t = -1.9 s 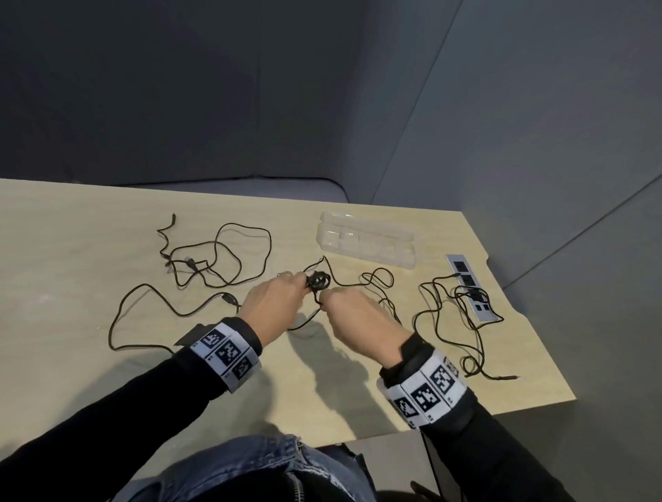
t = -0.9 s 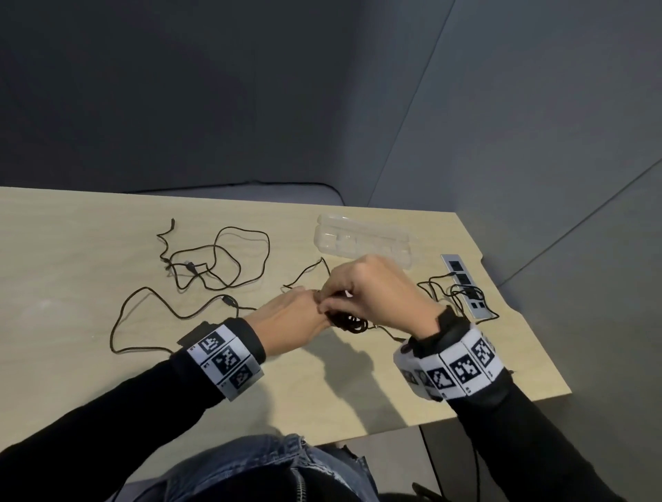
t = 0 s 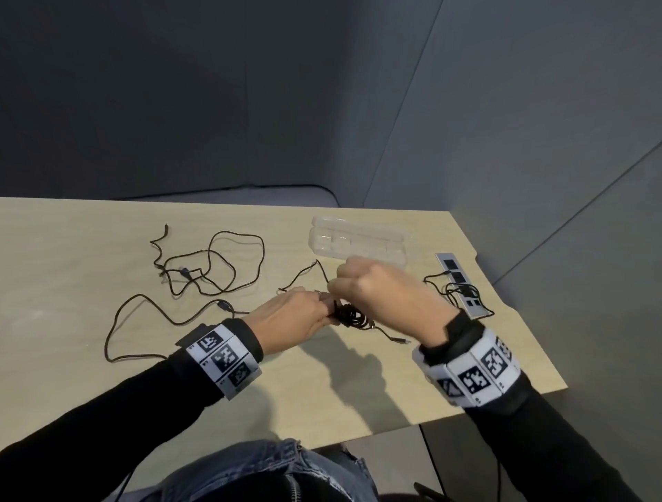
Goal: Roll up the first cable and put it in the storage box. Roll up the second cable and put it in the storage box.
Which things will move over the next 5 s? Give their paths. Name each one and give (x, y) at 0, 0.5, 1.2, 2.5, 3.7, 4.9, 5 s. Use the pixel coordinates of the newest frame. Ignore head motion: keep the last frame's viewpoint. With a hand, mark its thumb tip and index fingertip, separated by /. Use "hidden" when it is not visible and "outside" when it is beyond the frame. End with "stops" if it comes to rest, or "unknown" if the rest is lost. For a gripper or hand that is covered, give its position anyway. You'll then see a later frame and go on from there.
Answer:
black cable: (350, 315) (346, 256) (343, 267) (398, 252) (399, 261) stops
left hand: (339, 314)/(329, 312) (338, 269)/(328, 278) (306, 297)/(321, 266) (279, 360)/(283, 333) (278, 359)/(283, 330) (277, 347)/(281, 334) (279, 344)/(284, 327)
right hand: (343, 298)/(344, 302) (344, 266)/(337, 274) (331, 271)/(340, 277) (400, 259)/(401, 262) (402, 274)/(398, 268) (375, 292)/(373, 288) (359, 309)/(368, 304)

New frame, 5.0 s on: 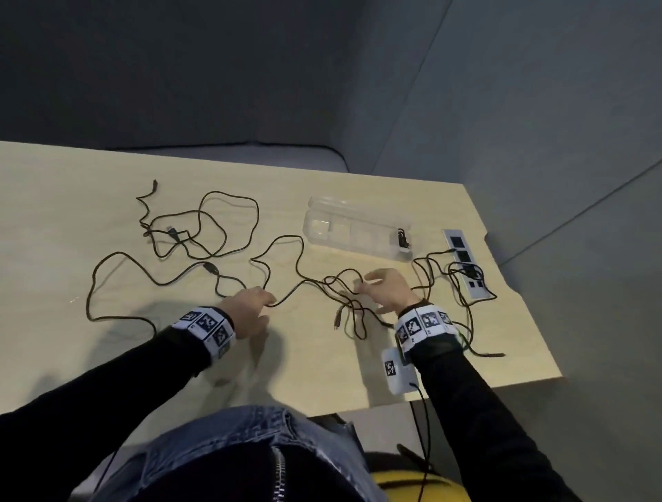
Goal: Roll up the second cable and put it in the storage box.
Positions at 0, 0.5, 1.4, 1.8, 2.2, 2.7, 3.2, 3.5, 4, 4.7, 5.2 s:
black cable: (329, 287) (339, 255) (338, 280) (329, 281) (330, 269) (323, 281) (310, 288) (327, 285) (315, 284) (297, 286) (322, 265)
left hand: (266, 315)/(274, 297) (256, 305)/(249, 310) (310, 227)/(325, 244) (306, 243)/(320, 249) (287, 261)/(313, 268) (275, 195)/(281, 216) (277, 208)/(285, 217) (311, 272)/(309, 260) (282, 211)/(306, 221) (280, 216)/(293, 224) (315, 247)/(325, 253)
right hand: (353, 285)/(363, 280) (388, 247)/(381, 245) (371, 259)/(370, 280) (331, 257)/(327, 250) (354, 241)/(355, 232) (326, 271)/(315, 289) (315, 286)/(327, 303) (347, 253)/(346, 261) (340, 253)/(342, 258) (313, 294)/(302, 306) (345, 245)/(345, 250)

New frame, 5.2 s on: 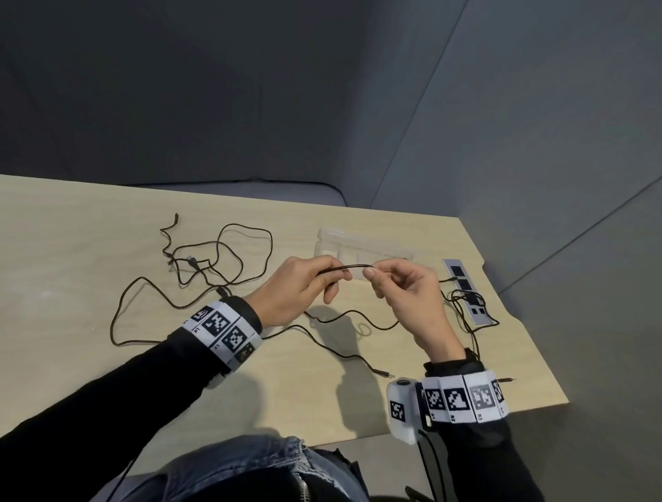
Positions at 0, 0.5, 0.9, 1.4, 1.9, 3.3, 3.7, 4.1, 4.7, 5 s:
black cable: (339, 290) (308, 268) (306, 297) (330, 297) (346, 257) (306, 248) (280, 231) (324, 264) (299, 239) (284, 232)
left hand: (340, 271)/(348, 276) (286, 209)/(311, 211) (264, 197)/(284, 227) (312, 245)/(321, 262) (331, 243)/(344, 259) (311, 230)/(329, 232) (280, 203)/(297, 212) (322, 260)/(323, 268) (304, 219)/(320, 215) (284, 201)/(296, 202)
right hand: (367, 268)/(367, 273) (343, 309)/(339, 327) (357, 325)/(348, 346) (374, 298)/(361, 316) (399, 262)/(390, 273) (349, 257)/(353, 262) (302, 296)/(315, 330) (329, 259)/(329, 280) (340, 257)/(347, 263) (309, 287)/(298, 294)

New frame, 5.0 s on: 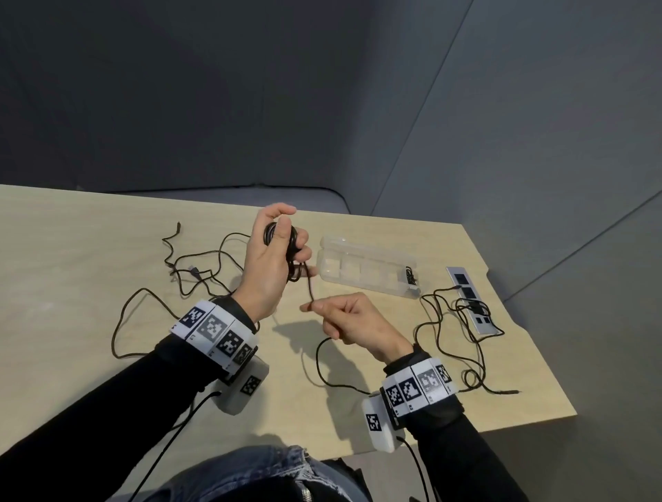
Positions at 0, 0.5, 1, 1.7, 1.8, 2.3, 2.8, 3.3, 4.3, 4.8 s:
black cable: (287, 246) (281, 249) (320, 288) (334, 302) (334, 304) (328, 319) (328, 328) (332, 319) (295, 271) (283, 260)
left hand: (287, 215)/(299, 216) (278, 218)/(282, 226) (323, 256)/(331, 301) (343, 258)/(356, 301) (345, 258)/(353, 307) (332, 268)/(353, 309) (335, 278)/(324, 249) (337, 280)/(340, 331) (284, 244)/(298, 277) (283, 245)/(297, 263)
right hand: (312, 301)/(301, 307) (310, 320)/(294, 321) (330, 298)/(320, 311) (335, 292)/(330, 282) (339, 288)/(333, 283) (331, 296)/(327, 291) (331, 307)/(326, 313) (340, 295)/(335, 295) (326, 299)/(324, 307) (309, 326)/(300, 322)

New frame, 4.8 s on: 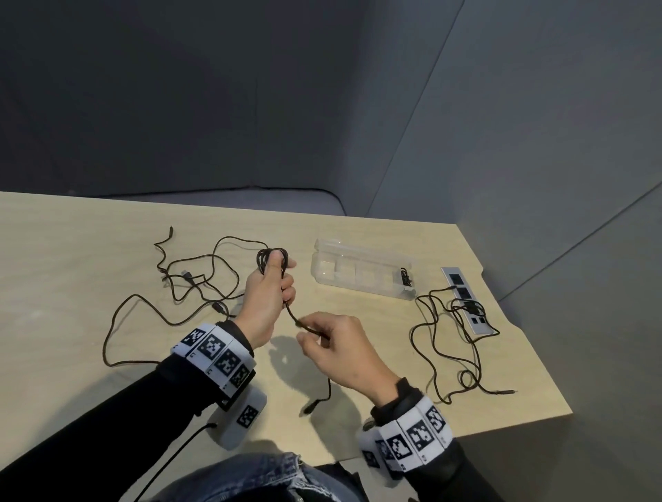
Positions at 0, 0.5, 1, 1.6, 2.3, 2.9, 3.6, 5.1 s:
black cable: (275, 265) (320, 301) (313, 315) (317, 292) (326, 313) (336, 309) (358, 315) (325, 327)
left hand: (275, 249)/(290, 267) (333, 287)/(310, 322) (333, 324)/(324, 345) (330, 284)/(319, 313) (328, 273)/(316, 328) (339, 297)/(352, 328) (347, 318)/(342, 316) (312, 325)/(320, 325)
right hand: (302, 330)/(294, 326) (329, 290)/(323, 290) (322, 305)/(312, 296) (350, 292)/(346, 289) (332, 315)/(320, 290) (353, 286)/(341, 289) (358, 277)/(345, 274) (326, 334)/(329, 332)

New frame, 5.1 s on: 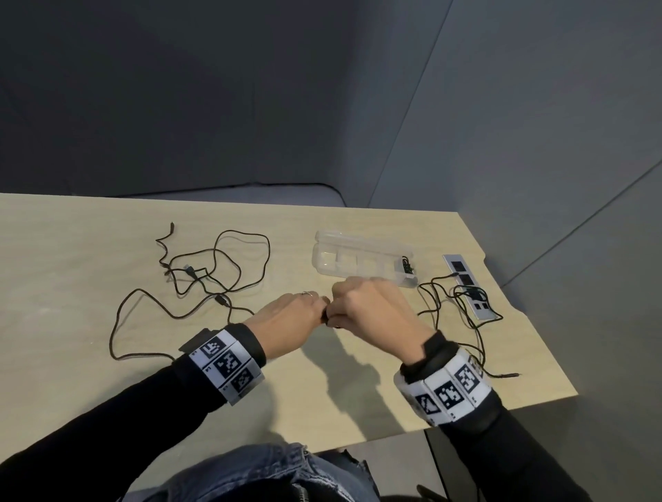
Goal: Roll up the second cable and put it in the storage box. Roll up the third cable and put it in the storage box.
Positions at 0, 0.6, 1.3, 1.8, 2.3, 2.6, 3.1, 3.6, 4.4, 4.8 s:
black cable: (326, 314) (340, 286) (335, 278) (342, 302) (383, 263) (401, 260) (389, 273) (388, 266) stops
left hand: (313, 312)/(321, 313) (330, 295)/(336, 300) (328, 284)/(326, 292) (338, 310)/(342, 321) (282, 327)/(284, 321) (257, 336)/(259, 326) (256, 336)/(260, 326) (254, 339)/(258, 329) (261, 350)/(265, 338) (259, 358)/(266, 340)
right hand: (327, 319)/(330, 318) (348, 296)/(343, 285) (335, 293)/(341, 283) (336, 305)/(338, 290) (384, 243)/(384, 246) (403, 235)/(403, 244) (391, 257)/(390, 261) (389, 262)/(400, 259) (425, 357)/(443, 337) (428, 386)/(436, 381)

